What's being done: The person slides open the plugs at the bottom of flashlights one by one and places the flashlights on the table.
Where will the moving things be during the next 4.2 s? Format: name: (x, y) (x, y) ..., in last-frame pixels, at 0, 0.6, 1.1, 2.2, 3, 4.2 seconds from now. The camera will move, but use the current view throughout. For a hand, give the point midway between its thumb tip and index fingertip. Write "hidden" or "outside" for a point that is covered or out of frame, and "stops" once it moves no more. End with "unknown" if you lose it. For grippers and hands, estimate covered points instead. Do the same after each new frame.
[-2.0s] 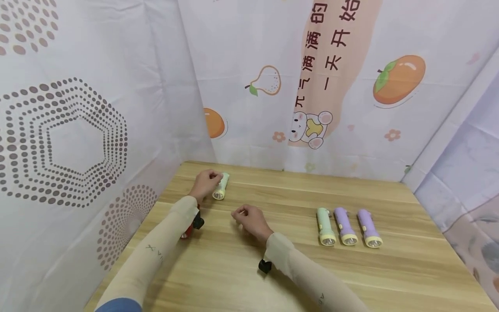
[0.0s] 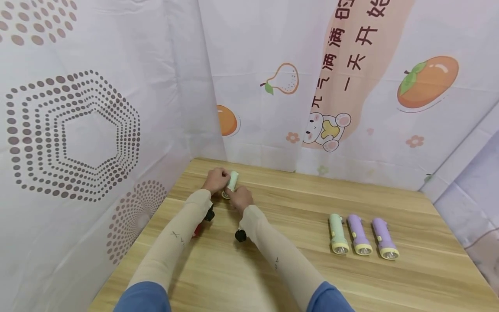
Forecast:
pale green flashlight: (231, 184) (229, 184) (228, 185) (248, 206) (266, 232) (273, 242)
left hand: (226, 178) (225, 171) (226, 171) (245, 190) (263, 215) (273, 228)
right hand: (225, 196) (224, 196) (223, 198) (245, 222) (263, 249) (270, 256)

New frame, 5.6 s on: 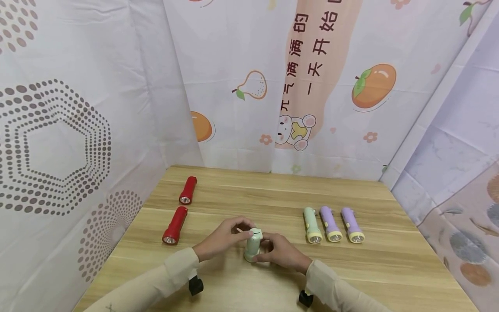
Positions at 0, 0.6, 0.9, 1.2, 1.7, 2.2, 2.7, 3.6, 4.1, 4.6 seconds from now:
pale green flashlight: (253, 244) (253, 244) (253, 245) (253, 245) (253, 245) (253, 245) (252, 245) (253, 243) (255, 238) (260, 232)
left hand: (252, 233) (252, 234) (252, 234) (253, 234) (254, 234) (254, 233) (254, 234) (254, 236) (254, 225) (259, 215)
right hand: (248, 253) (249, 254) (248, 253) (249, 253) (249, 253) (249, 253) (248, 253) (249, 257) (253, 255) (261, 251)

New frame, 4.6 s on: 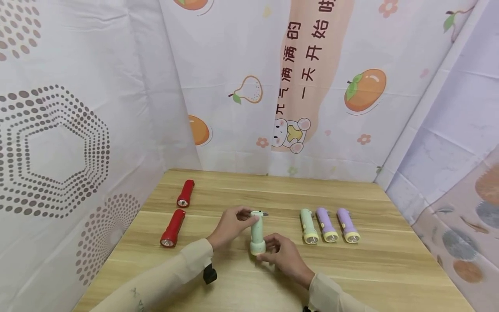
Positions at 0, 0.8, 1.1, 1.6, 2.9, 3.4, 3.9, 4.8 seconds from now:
pale green flashlight: (257, 233) (270, 227) (274, 224) (279, 223) (283, 222) stops
left hand: (255, 217) (268, 209) (272, 208) (277, 207) (282, 210) (284, 213) (285, 215) (275, 217)
right hand: (258, 252) (269, 245) (273, 243) (278, 242) (284, 237) (286, 237) (287, 236) (283, 232)

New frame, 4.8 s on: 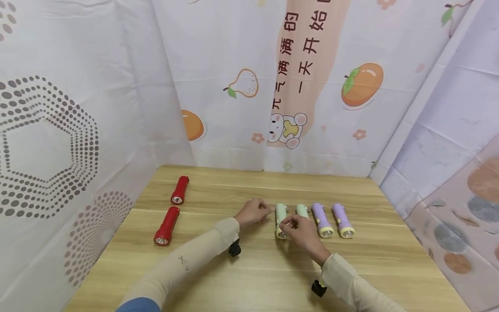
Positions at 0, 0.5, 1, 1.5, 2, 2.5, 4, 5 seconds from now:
left hand: (271, 213) (258, 223) (245, 234) (227, 224) (198, 208) (170, 202) (167, 207) (169, 208)
right hand: (280, 228) (267, 237) (259, 248) (246, 249) (222, 247) (197, 251) (161, 249) (161, 244)

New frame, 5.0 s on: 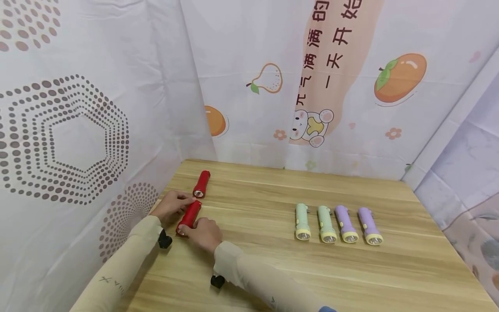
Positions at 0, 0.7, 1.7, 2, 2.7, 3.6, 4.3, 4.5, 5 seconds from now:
red flashlight: (189, 217) (190, 218) (213, 218) (225, 220) (247, 224) (254, 222) (258, 224) (259, 227) (257, 229)
left hand: (191, 201) (193, 205) (209, 203) (219, 203) (241, 207) (247, 203) (253, 211) (254, 215) (254, 222)
right hand: (183, 235) (183, 236) (210, 233) (222, 235) (244, 239) (251, 237) stops

